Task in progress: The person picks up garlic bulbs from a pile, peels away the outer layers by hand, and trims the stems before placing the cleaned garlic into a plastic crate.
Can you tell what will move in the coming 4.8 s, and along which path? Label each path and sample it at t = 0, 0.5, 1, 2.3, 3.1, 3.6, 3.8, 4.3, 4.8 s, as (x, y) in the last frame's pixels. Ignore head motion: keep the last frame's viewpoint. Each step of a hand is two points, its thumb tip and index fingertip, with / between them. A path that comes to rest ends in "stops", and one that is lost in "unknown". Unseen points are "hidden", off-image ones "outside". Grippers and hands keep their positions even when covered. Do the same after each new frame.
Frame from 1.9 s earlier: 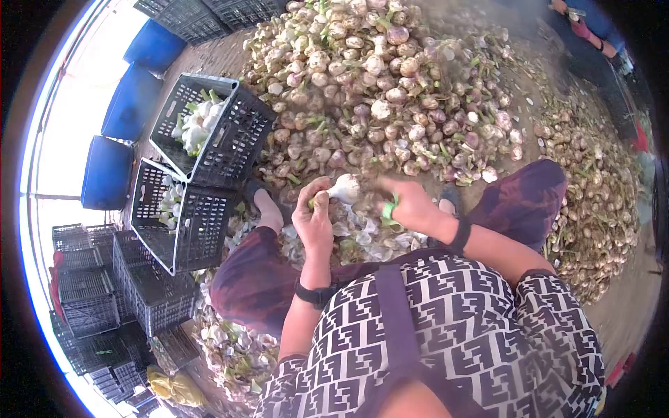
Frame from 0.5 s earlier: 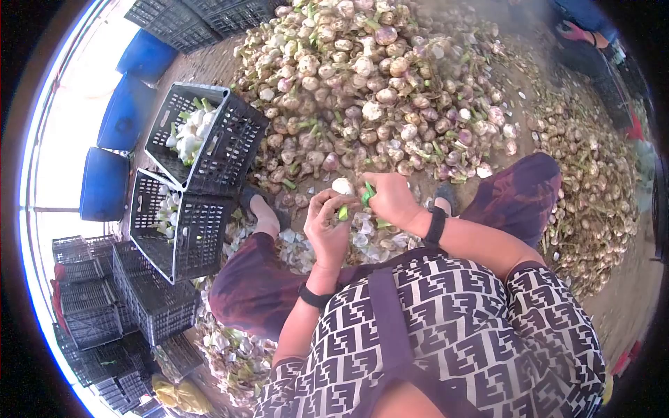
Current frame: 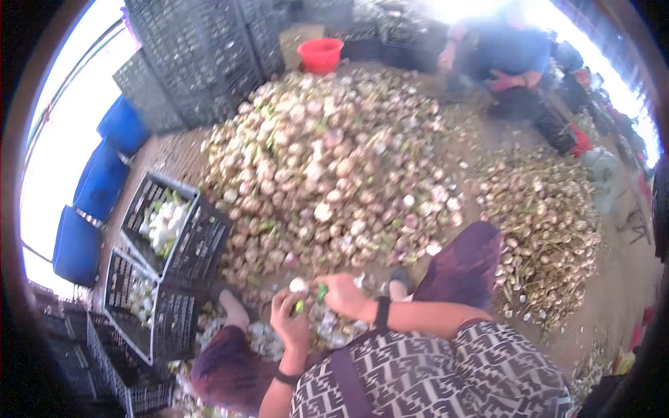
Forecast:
small green-handled knife: (322, 293) (321, 296) (318, 293) (331, 309) (352, 298) (347, 281) (338, 269) (318, 272) (329, 280)
garlic bulb with stem: (299, 287) (300, 292) (299, 290) (278, 307) hidden hidden hidden hidden hidden
left hand: (310, 303)/(301, 297) (309, 304)/(301, 296) (309, 306)/(305, 294) (270, 300)/(273, 297) (257, 290)/(254, 283) (289, 287)/(286, 281) (295, 289)/(294, 284) (294, 288)/(284, 282) (318, 293)/(300, 274)
right hand: (323, 291)/(315, 285) (321, 296)/(314, 288) (324, 292)/(316, 280) (324, 309)/(319, 305) (351, 306)/(351, 305) (340, 277)/(343, 277) (336, 267)/(334, 256) (312, 273)/(312, 275) (310, 280)/(308, 275)

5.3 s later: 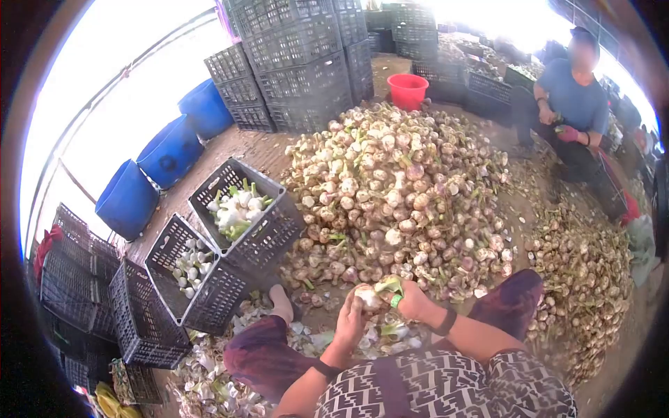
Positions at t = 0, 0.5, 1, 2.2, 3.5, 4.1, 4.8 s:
small green-handled knife: (396, 299) (393, 298) (398, 317) (389, 304) (404, 299) (404, 306) hidden
garlic bulb with stem: (369, 298) (372, 298) (360, 294) (368, 302) (372, 301) (355, 296) hidden
left hand: (361, 297)/(366, 286) (364, 291)/(376, 286) (342, 290)/(356, 283) (361, 297)/(367, 292) (379, 311)/(370, 291) (365, 307)/(361, 291) (291, 241)/(290, 234)
right hand: (384, 294)/(380, 285) (392, 292)/(385, 280) (398, 314)/(390, 301) (391, 301)/(387, 293) (401, 299)/(396, 287) (404, 306)/(396, 291) (408, 331)/(405, 331)

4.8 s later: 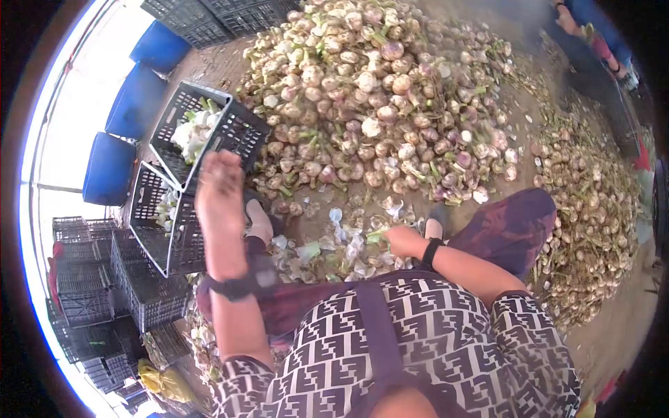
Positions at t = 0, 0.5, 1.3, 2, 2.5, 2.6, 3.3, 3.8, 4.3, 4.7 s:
small green-handled knife: hidden hidden (372, 214) (382, 212) (374, 216) (377, 216) (380, 205) (387, 220) (355, 225) (381, 198)
garlic bulb with stem: hidden hidden (345, 209) (342, 217) (341, 214) (339, 212) (342, 219) (330, 214) (330, 216) (354, 232)
left hand: (217, 164)/(219, 154) (340, 223)/(340, 217) (351, 220)/(341, 199) (355, 230)/(333, 203) (349, 231)/(324, 198) (349, 226)/(327, 197) (332, 222)/(346, 206) (312, 211)/(330, 203) (323, 215)/(335, 206) (350, 242)/(356, 220)
right hand: (394, 245)/(390, 244) (375, 187)/(367, 180) (358, 210)/(355, 197) (366, 214)/(361, 206) (357, 211)/(356, 202) (362, 212)/(359, 201) (376, 200)/(367, 183) (382, 210)/(384, 198) (358, 216)/(354, 210) (390, 195)/(389, 193)

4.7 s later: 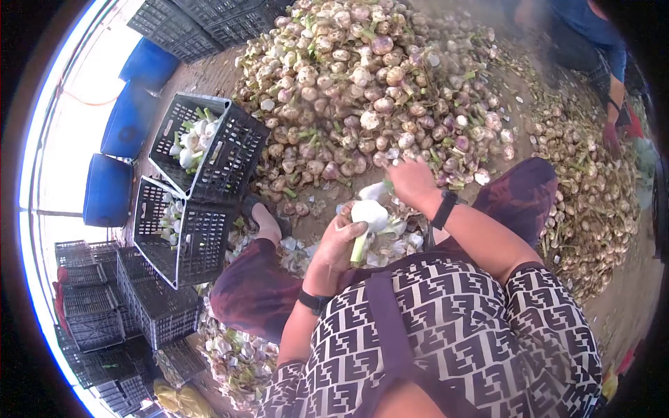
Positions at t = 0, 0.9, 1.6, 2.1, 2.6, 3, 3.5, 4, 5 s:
small green-handled knife: (389, 184) (302, 172) (356, 182) (396, 191) (377, 200) (385, 194) (384, 183) (379, 203) (378, 209)
garlic bulb with stem: (368, 216) (287, 173) hidden hidden hidden hidden hidden hidden hidden
garlic bulb with stem: hidden hidden (412, 159) (361, 193) (352, 202) (353, 204) (360, 203) (347, 201) (350, 204)
left hand: (366, 225)/(368, 205) (315, 214)/(306, 213) (345, 198)/(337, 190) (361, 203)/(362, 186) (366, 213)/(339, 193) (348, 209)/(349, 194) (353, 216)/(359, 191) (338, 211)/(344, 189) (340, 202)/(348, 194)
right hand: (397, 180)/(396, 179) (293, 168)/(284, 167) (418, 164)/(421, 161) (381, 188)/(376, 174) (356, 196)/(354, 189) (370, 191)/(361, 169) (386, 181)/(383, 168) (365, 202)/(361, 183) (371, 202)/(367, 190)

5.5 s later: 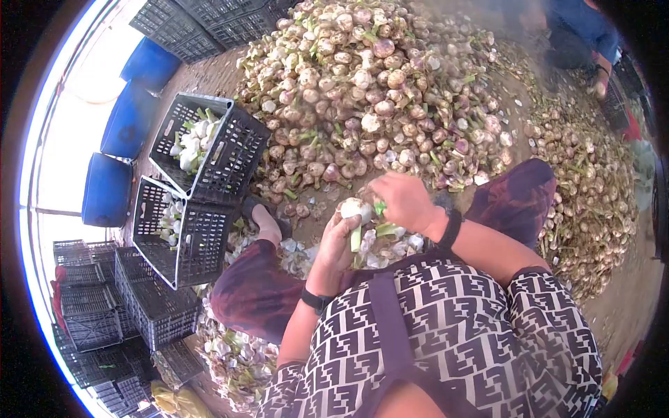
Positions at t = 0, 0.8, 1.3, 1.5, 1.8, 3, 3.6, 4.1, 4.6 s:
small green-handled knife: (379, 208) (376, 204) (384, 210) (395, 183) (378, 216) (415, 166) (380, 194) (380, 202) (379, 195)
garlic bulb with stem: hidden hidden hidden hidden hidden (407, 165) (350, 197) (349, 207) (351, 199)
left hand: (357, 219)/(358, 203) (368, 229)/(361, 201) (358, 222)/(345, 186) (359, 219)/(337, 188) (354, 219)/(343, 192) (345, 200)/(341, 191) (365, 203)/(347, 182) (352, 211)/(345, 189) (347, 202)/(343, 190)
right hand: (379, 198)/(378, 190) (379, 195)/(380, 190) (372, 213)/(362, 198) (374, 182)/(371, 173) (365, 215)/(361, 207) (415, 171)/(413, 158) (359, 189)/(359, 182) (362, 198)/(358, 189) (366, 191)/(366, 174)

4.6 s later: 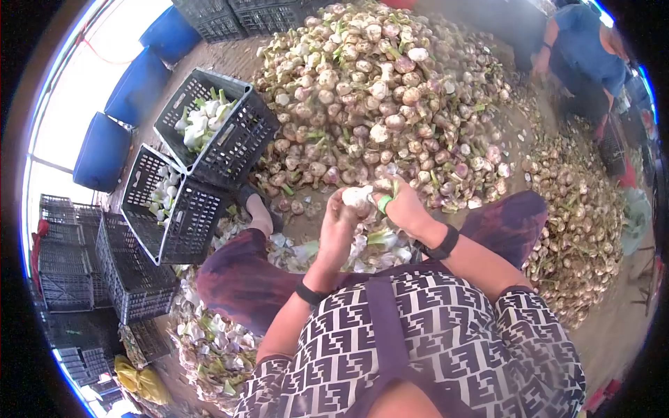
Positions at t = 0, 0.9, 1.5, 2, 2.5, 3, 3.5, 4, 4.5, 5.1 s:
small green-handled knife: (385, 202) (376, 202) (419, 181) (417, 168) (372, 205) (375, 202) (403, 187) (375, 204) (392, 195) (404, 188)
garlic bulb with stem: (358, 201) (355, 211) (364, 212) (357, 211) (344, 199) (356, 205) (362, 216) (355, 211) (255, 134) hidden
left hand: (355, 203)/(350, 191) (351, 201)/(359, 196) (355, 223)/(365, 195) (344, 223)/(359, 197) (332, 196)/(347, 190) (351, 204)/(361, 196) (370, 228)/(358, 199) (354, 223)/(348, 194) (239, 135)/(256, 130) (353, 220)/(348, 208)
right hand: (373, 195)/(375, 179) (374, 199)/(367, 189) (404, 172)/(409, 163) (410, 167)/(412, 157) (367, 201)/(362, 188) (379, 194)/(379, 187) (412, 191)/(409, 183) (364, 207)/(363, 199) (391, 251)/(390, 249) (402, 196)/(404, 192)

